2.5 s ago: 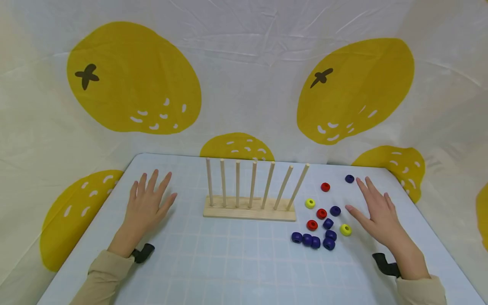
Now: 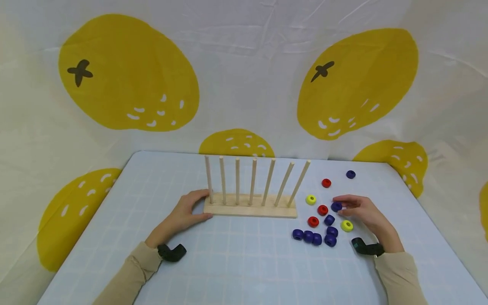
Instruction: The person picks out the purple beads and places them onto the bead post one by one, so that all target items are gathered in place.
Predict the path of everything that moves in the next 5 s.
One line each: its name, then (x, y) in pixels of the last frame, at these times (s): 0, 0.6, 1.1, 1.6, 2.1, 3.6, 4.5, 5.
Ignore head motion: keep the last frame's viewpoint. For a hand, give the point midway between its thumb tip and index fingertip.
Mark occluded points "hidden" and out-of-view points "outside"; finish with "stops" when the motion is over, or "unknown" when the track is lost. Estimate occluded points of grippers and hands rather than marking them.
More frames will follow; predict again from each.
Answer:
purple bead: (336, 207) (337, 207) (339, 203) (341, 198) (341, 192) (323, 173) (304, 162) (282, 155)
right hand: (337, 206) (334, 208) (337, 204) (339, 198) (340, 191) (321, 173) (301, 162) (281, 157)

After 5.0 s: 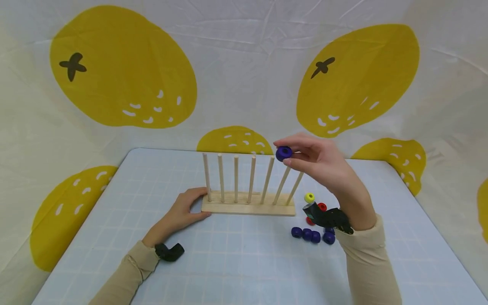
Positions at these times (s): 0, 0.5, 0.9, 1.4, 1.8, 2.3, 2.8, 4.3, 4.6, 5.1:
purple bead: (284, 153) (260, 145) (243, 140) (226, 135) (213, 141) (205, 145) (205, 155) (210, 199) stops
right hand: (281, 155) (258, 146) (240, 140) (223, 137) (209, 143) (202, 146) (200, 157) (201, 152) (206, 142) (234, 147)

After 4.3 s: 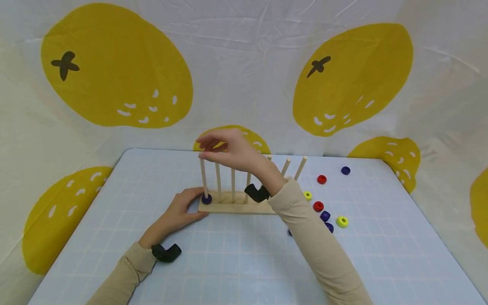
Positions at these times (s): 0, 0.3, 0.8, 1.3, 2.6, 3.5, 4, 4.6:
right hand: (197, 152) (202, 141) (231, 146) (265, 159) (337, 164) (329, 209) (324, 217) (324, 218)

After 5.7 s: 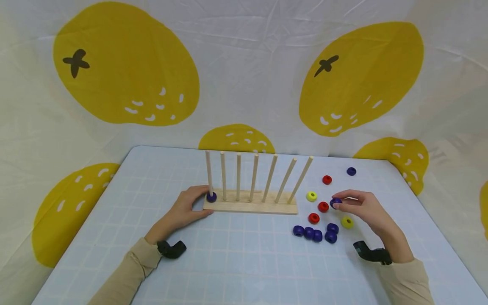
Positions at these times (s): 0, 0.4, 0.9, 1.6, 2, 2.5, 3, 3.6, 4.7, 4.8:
purple bead: (335, 203) (335, 198) (333, 192) (333, 172) (326, 161) (315, 151) (298, 140) (270, 127) (214, 135) (213, 138)
right hand: (335, 201) (335, 196) (334, 191) (334, 170) (328, 159) (315, 149) (296, 139) (269, 125) (212, 134) (211, 136)

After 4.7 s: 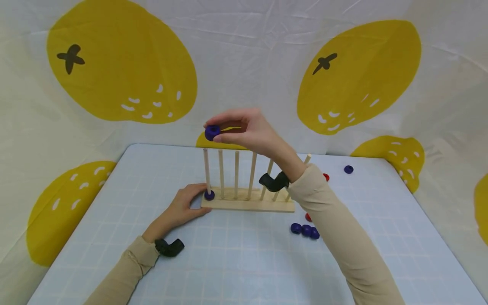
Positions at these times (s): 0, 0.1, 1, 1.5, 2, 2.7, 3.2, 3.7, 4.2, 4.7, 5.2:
purple bead: (213, 133) (211, 136) (207, 146) (206, 149) (207, 154) (209, 192) stops
right hand: (210, 132) (209, 134) (204, 146) (202, 149) (202, 155) (204, 149) (220, 137) (250, 145) (287, 156) (307, 175) (298, 204)

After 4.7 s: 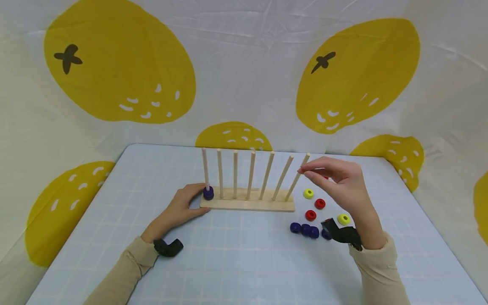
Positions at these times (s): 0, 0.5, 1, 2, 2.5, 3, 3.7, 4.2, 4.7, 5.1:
purple bead: (295, 228) (295, 228) (295, 228) (295, 228) (292, 227) (287, 222) (285, 213) (283, 212) (283, 206) (284, 199)
right hand: (305, 175) (296, 203) (296, 228) (295, 233) (291, 234) (285, 228) (285, 218) (283, 219) (284, 213) (284, 202)

